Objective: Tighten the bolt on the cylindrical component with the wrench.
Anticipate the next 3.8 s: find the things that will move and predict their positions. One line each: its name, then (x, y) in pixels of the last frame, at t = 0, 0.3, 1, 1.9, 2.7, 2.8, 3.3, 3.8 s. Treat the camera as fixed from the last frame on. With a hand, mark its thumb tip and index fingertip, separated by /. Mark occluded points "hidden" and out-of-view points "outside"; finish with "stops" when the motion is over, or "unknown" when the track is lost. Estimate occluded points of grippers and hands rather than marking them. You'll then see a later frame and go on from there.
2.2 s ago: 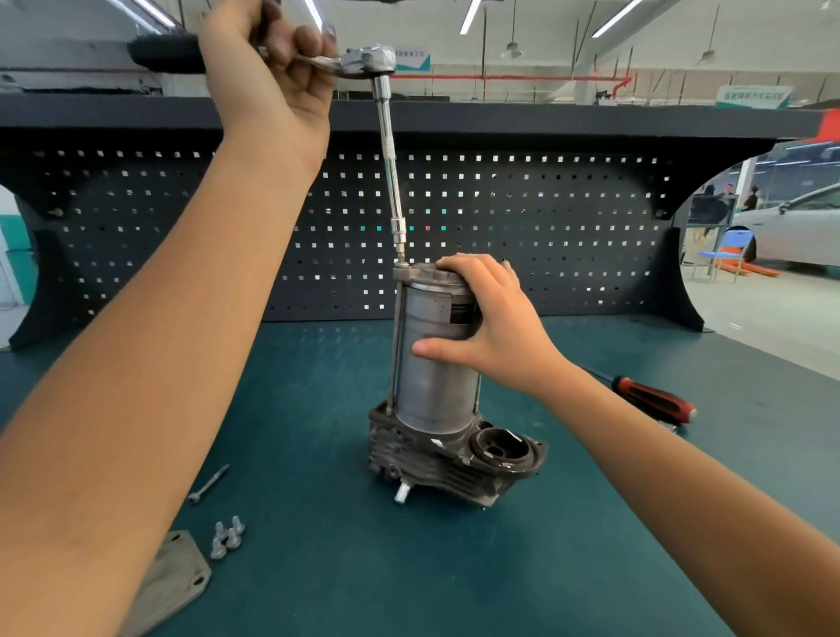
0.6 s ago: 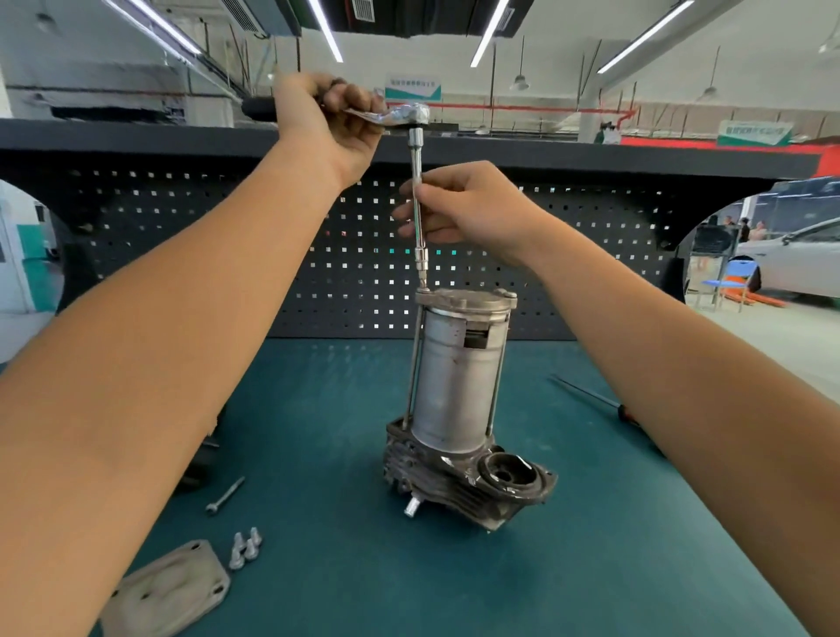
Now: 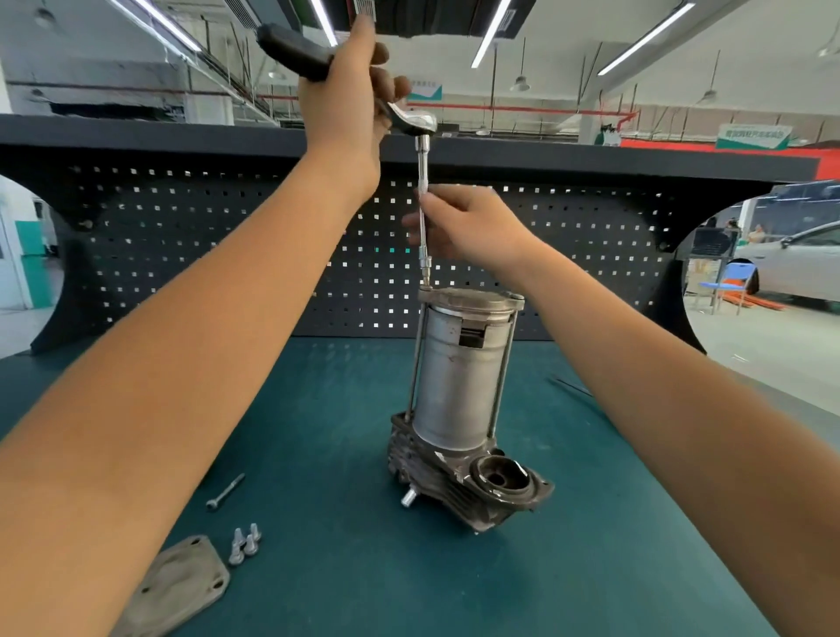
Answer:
ratchet wrench with black handle and extension bar: (417, 123) (452, 123) (441, 121) (440, 116) (441, 124) (464, 124) (426, 112) (456, 125)
grey cylindrical motor with cast metal base: (458, 407) (463, 407) (462, 408) (449, 411) (448, 412) (448, 411) (444, 412) (439, 413)
left hand: (370, 40)/(384, 66) (372, 67)/(389, 76) (357, 69)/(357, 83) (363, 54)/(364, 82) (381, 65)/(392, 81) (398, 48)/(402, 70) (336, 42)/(345, 73) (424, 44)/(431, 75)
right hand: (421, 196)/(407, 202) (409, 216)/(418, 239) (435, 364)/(544, 300) (442, 382)/(444, 333) (441, 380)/(439, 335) (441, 380)/(441, 334) (439, 384)/(435, 337) (434, 378)/(433, 335)

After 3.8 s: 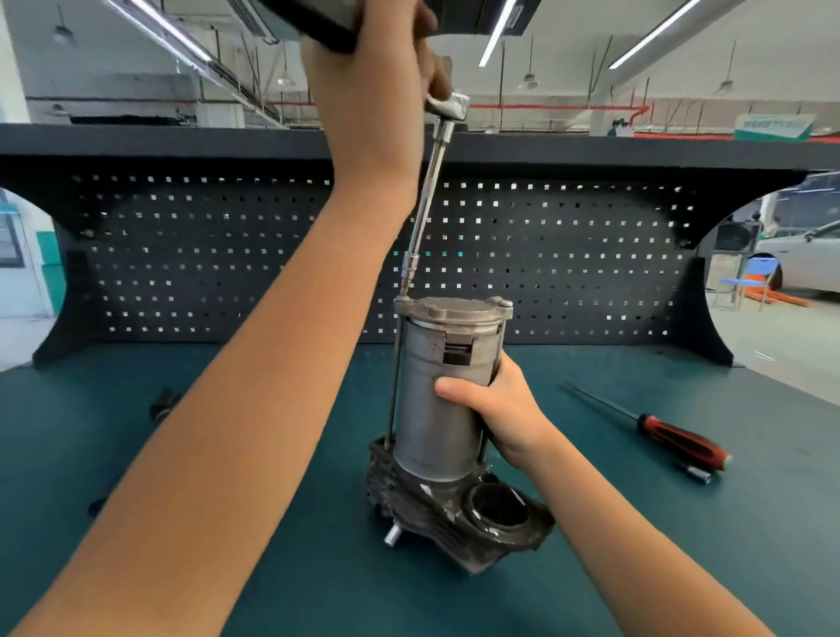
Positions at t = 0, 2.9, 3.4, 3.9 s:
ratchet wrench with black handle and extension bar: (448, 108) hidden (352, 100) (394, 94)
grey cylindrical motor with cast metal base: (441, 431) (431, 430) (427, 430) (417, 437)
right hand: (433, 396)/(433, 346) (397, 393)/(457, 324) (395, 398)/(440, 326) (377, 395)/(446, 333)

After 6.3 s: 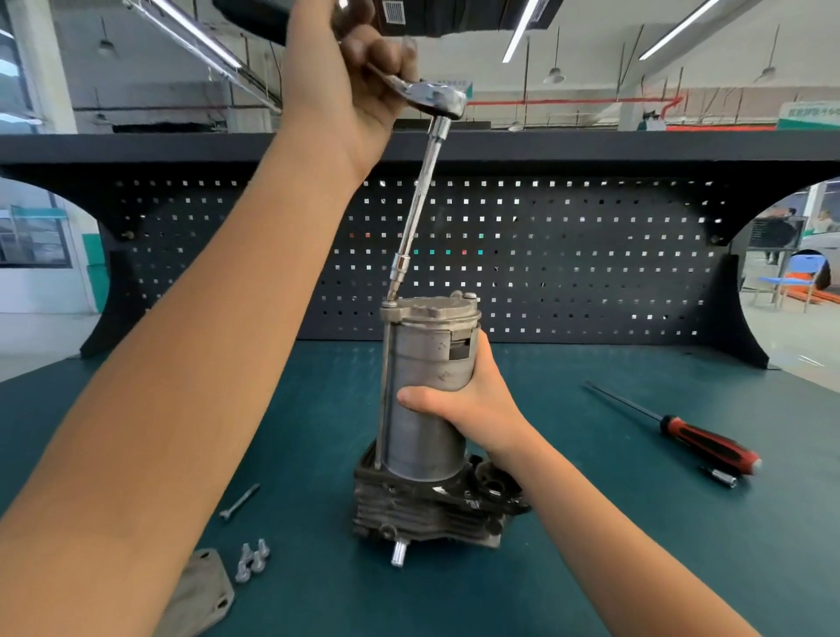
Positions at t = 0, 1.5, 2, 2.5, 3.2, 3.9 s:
ratchet wrench with black handle and extension bar: (441, 100) (382, 102) (353, 169) (314, 254) (303, 397) (268, 399)
grey cylindrical motor with cast metal base: (427, 432) (423, 432) (428, 436) (450, 436) (404, 448) (386, 428)
left hand: (360, 15)/(374, 41) (289, 30)/(295, 46) unknown
right hand: (399, 402)/(434, 332) (392, 397)/(445, 327) (384, 394)/(469, 319) (443, 398)/(497, 351) (376, 408)/(461, 327) (354, 359)/(401, 273)

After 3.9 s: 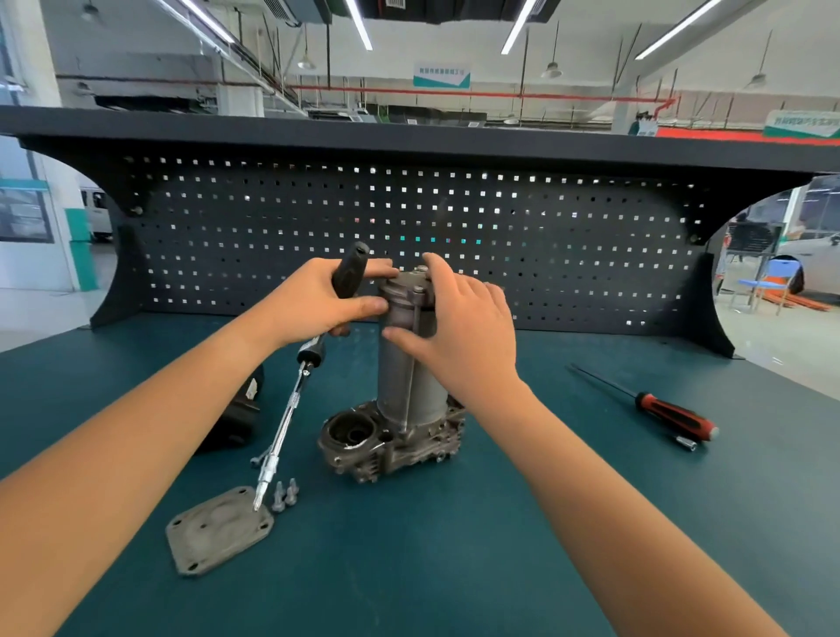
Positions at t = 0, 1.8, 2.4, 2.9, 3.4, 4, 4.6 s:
ratchet wrench with black handle and extension bar: (310, 355) (384, 95) (403, 102) (403, 93) (420, 101) (398, 106) (380, 104)
right hand: (382, 325)/(424, 252) (378, 235)/(381, 278) (386, 214)/(387, 273) (379, 225)/(396, 268) (382, 218)/(393, 270) (368, 234)/(397, 284) (367, 229)/(369, 252)

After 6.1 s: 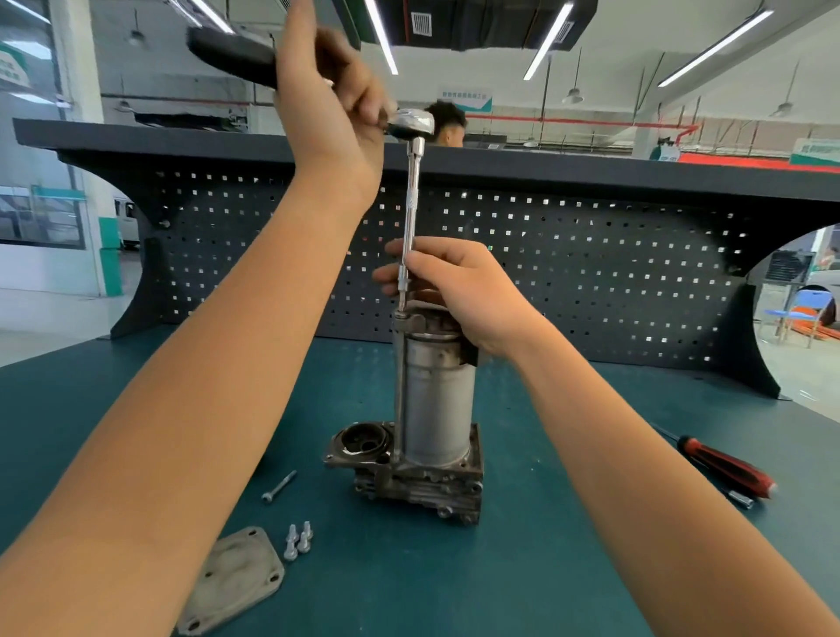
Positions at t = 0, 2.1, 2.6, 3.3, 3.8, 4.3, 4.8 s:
ratchet wrench with black handle and extension bar: (413, 125) (457, 129) (427, 127) (433, 127) (443, 126) (423, 127) (406, 125)
right hand: (405, 252)/(385, 251) (408, 259)/(407, 269) (416, 248)/(400, 258) (410, 257)/(399, 260) (403, 249)/(396, 273) (397, 251)/(392, 271) (405, 269)/(394, 267)

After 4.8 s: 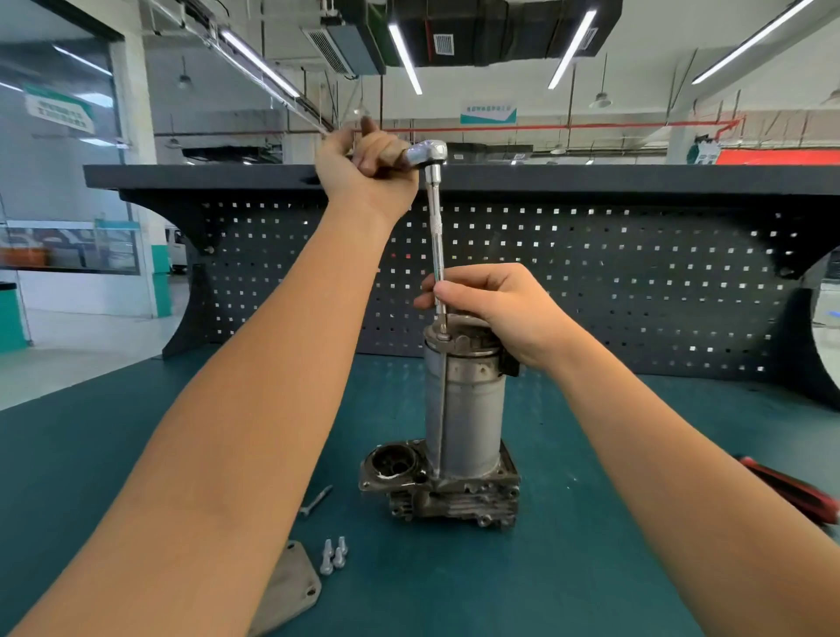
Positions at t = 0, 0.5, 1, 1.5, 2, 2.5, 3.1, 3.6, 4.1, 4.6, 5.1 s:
ratchet wrench with black handle and extension bar: (428, 154) (467, 148) (445, 155) (447, 157) (451, 151) (455, 152) (454, 151) (451, 156) (448, 155) (475, 157) (458, 155)
left hand: (356, 120)/(362, 132) (374, 77)/(403, 104) (384, 70)/(393, 96) (374, 116)/(383, 130) (373, 58)/(407, 91) (375, 87)/(392, 108) (345, 88)/(387, 100) (435, 72)/(445, 96) (378, 89)/(416, 115) (414, 116)/(451, 135) (402, 123)/(428, 127)
right hand: (432, 289)/(421, 288) (421, 283)/(423, 305) (427, 284)/(424, 288) (436, 282)/(421, 281) (432, 281)/(425, 287) (433, 289)/(425, 293) (426, 287)/(413, 300) (431, 285)/(420, 298) (429, 286)/(422, 299) (437, 282)/(430, 290) (429, 282)/(432, 302)

